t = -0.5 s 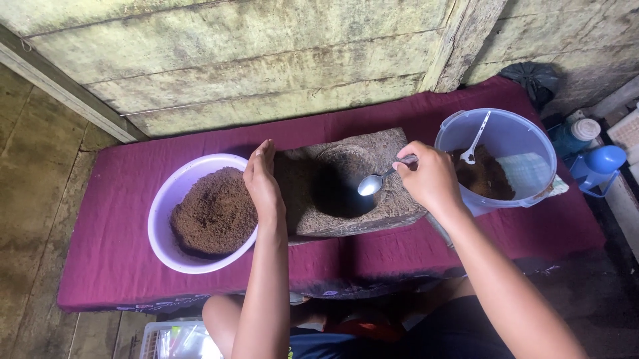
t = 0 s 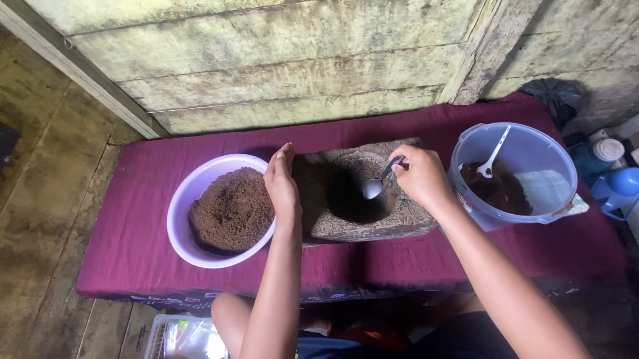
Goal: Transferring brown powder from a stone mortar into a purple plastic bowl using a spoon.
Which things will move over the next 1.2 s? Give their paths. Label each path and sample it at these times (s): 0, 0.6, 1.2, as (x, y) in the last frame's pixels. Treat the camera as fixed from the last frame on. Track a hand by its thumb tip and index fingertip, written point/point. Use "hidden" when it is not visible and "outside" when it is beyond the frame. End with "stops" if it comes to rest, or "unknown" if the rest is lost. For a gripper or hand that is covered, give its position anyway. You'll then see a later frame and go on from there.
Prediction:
metal spoon with dark handle: (382, 177) (366, 180) (367, 180)
right hand: (396, 167)/(390, 160) (372, 161)/(375, 155) (388, 160)/(388, 153)

